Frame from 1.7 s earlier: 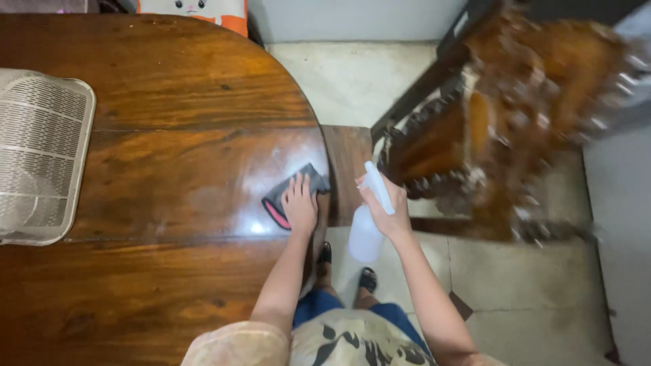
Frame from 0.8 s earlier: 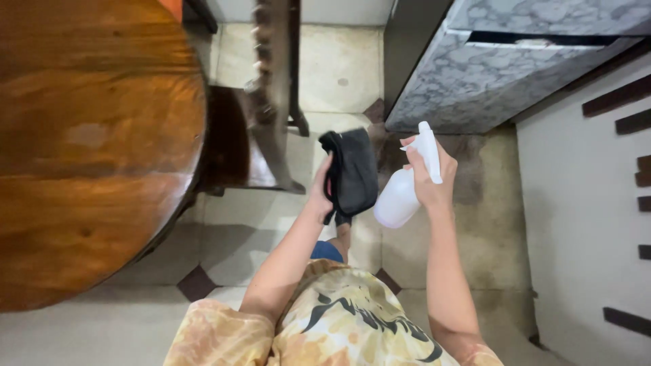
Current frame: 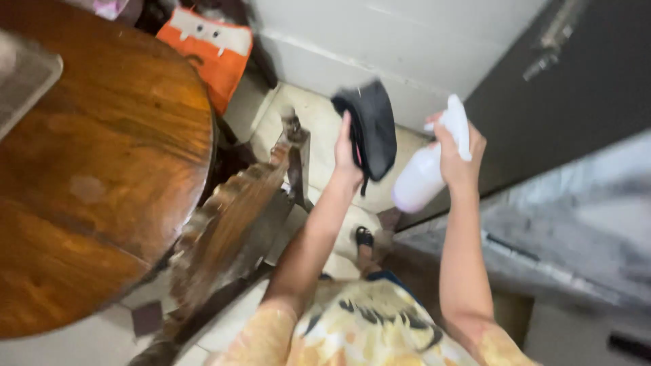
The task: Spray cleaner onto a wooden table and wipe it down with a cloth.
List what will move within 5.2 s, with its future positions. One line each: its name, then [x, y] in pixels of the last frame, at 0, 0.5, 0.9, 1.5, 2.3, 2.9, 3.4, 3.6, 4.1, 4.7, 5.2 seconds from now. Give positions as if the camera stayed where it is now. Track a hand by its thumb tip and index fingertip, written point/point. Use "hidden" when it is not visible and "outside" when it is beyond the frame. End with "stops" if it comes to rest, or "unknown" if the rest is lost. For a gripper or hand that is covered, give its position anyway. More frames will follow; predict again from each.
gray and pink cleaning cloth: [369, 128] [305, 71] [245, 84] [169, 96] [155, 129] [179, 167] [184, 154] [200, 148] [150, 100] [136, 100] [171, 120]
white plastic spray bottle: [430, 162] [354, 36] [274, 3] [188, 11] [150, 40] [188, 59] [193, 51] [193, 48] [171, 30] [157, 18] [153, 20]
left hand: [346, 111]/[374, 105] [295, 71]/[290, 59] [240, 89]/[236, 83] [160, 102]/[152, 104] [144, 134]/[141, 141] [170, 170]/[169, 179] [179, 148]/[180, 162] [199, 137]/[188, 150] [156, 83]/[136, 82] [146, 84]/[128, 84] [178, 105]/[158, 109]
right hand: [438, 126]/[432, 122] outside/[338, 2] outside [157, 5]/[149, 10] [127, 46]/[126, 51] [170, 73]/[168, 78] [172, 62]/[174, 62] [173, 56]/[174, 58] [154, 38]/[153, 41] [141, 22]/[139, 25] [134, 19]/[133, 23]

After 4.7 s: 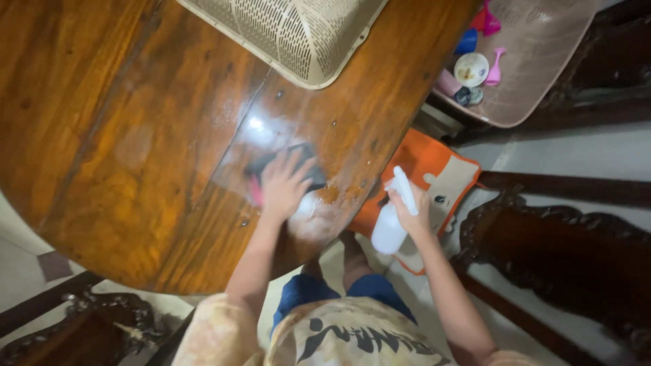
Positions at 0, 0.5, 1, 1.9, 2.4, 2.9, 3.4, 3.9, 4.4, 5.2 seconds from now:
gray and pink cleaning cloth: [284, 175] [250, 222] [360, 96] [423, 38] [345, 166] [221, 293] [361, 181] [337, 127] [224, 286] [319, 128]
white plastic spray bottle: [394, 216] [386, 214] [432, 158] [453, 155] [417, 199] [382, 225] [418, 192] [436, 193] [339, 241] [397, 182]
left hand: [310, 183]/[311, 160] [277, 223]/[273, 200] [386, 97]/[384, 72] [452, 56]/[455, 30] [367, 188]/[374, 167] [245, 302]/[244, 282] [389, 189]/[387, 165] [356, 114]/[342, 96] [237, 276]/[218, 269] [335, 118]/[331, 98]
right hand: [391, 190]/[389, 184] [392, 186]/[389, 180] [439, 133]/[434, 128] [464, 131]/[458, 126] [434, 176]/[433, 166] [395, 193]/[389, 188] [420, 161]/[414, 156] [436, 164]/[429, 159] [322, 216]/[316, 209] [392, 150]/[386, 145]

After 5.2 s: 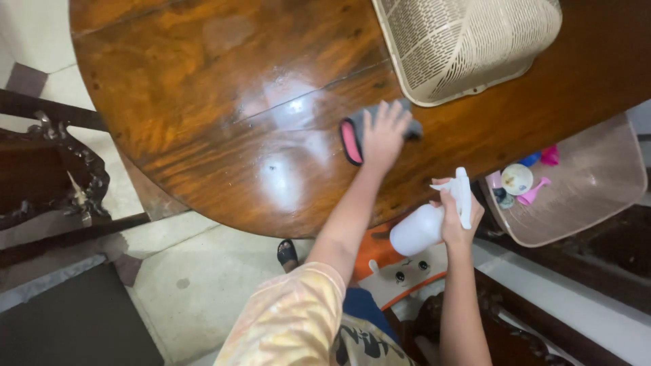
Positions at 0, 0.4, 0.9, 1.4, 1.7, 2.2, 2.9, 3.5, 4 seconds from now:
gray and pink cleaning cloth: [378, 130] [220, 132] [251, 209] [161, 244] [159, 215] [165, 201] [148, 195] [173, 192] [175, 150]
white plastic spray bottle: [428, 220] [396, 205] [310, 205] [212, 242] [166, 248] [188, 224] [191, 226] [205, 225] [199, 204]
left hand: [398, 131]/[409, 113] [242, 122]/[235, 102] [268, 204]/[259, 184] [169, 237]/[153, 225] [158, 218]/[150, 214] [170, 202]/[157, 191] [155, 197]/[141, 190] [192, 198]/[182, 183] [190, 156]/[188, 140]
right hand: [446, 189]/[441, 182] [404, 174]/[398, 167] [303, 173]/[298, 166] [193, 215]/[196, 206] [157, 229]/[157, 219] [180, 212]/[181, 204] [181, 211]/[184, 208] [195, 212]/[197, 205] [196, 187]/[195, 181]

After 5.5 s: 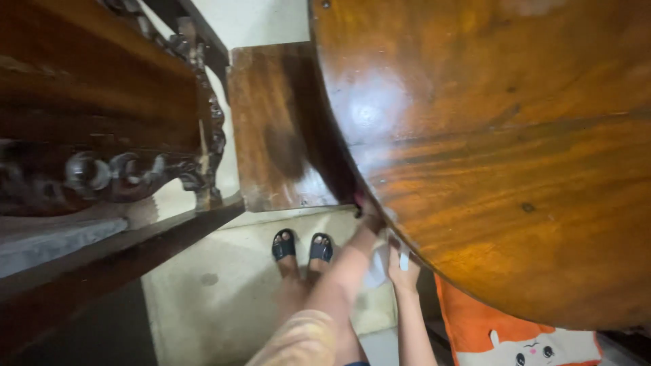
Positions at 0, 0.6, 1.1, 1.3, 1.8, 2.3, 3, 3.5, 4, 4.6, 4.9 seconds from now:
gray and pink cleaning cloth: [361, 202] [267, 208] [260, 155] [271, 199] outside [194, 144] [189, 196] [109, 348] outside outside outside
white plastic spray bottle: [384, 260] [327, 263] [306, 246] [305, 245] [298, 213] [297, 175] [321, 217] outside outside outside outside
left hand: [383, 180]/[384, 163] [275, 225]/[287, 205] [265, 158]/[268, 140] [278, 203]/[282, 188] outside [217, 148]/[197, 123] [228, 205]/[216, 196] [96, 349]/[115, 327] outside outside outside
right hand: [391, 241]/[396, 235] [330, 240]/[331, 229] [303, 223]/[302, 209] [299, 218]/[299, 205] [291, 167]/[285, 135] [275, 137]/[266, 111] [292, 180]/[279, 148] outside outside outside outside

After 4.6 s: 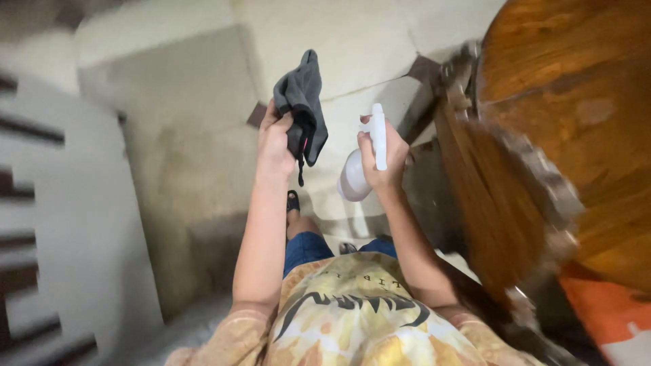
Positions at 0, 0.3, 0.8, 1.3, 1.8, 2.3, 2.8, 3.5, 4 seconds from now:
gray and pink cleaning cloth: [301, 107] [373, 19] outside outside outside outside outside [543, 33] [464, 54]
white plastic spray bottle: [362, 161] [416, 48] outside outside outside outside outside outside outside
left hand: [293, 112]/[291, 88] [361, 26]/[368, 2] outside outside outside outside outside [531, 25]/[540, 41] [465, 43]/[460, 58]
right hand: [365, 133]/[366, 119] [425, 23]/[431, 10] outside outside outside outside outside outside outside

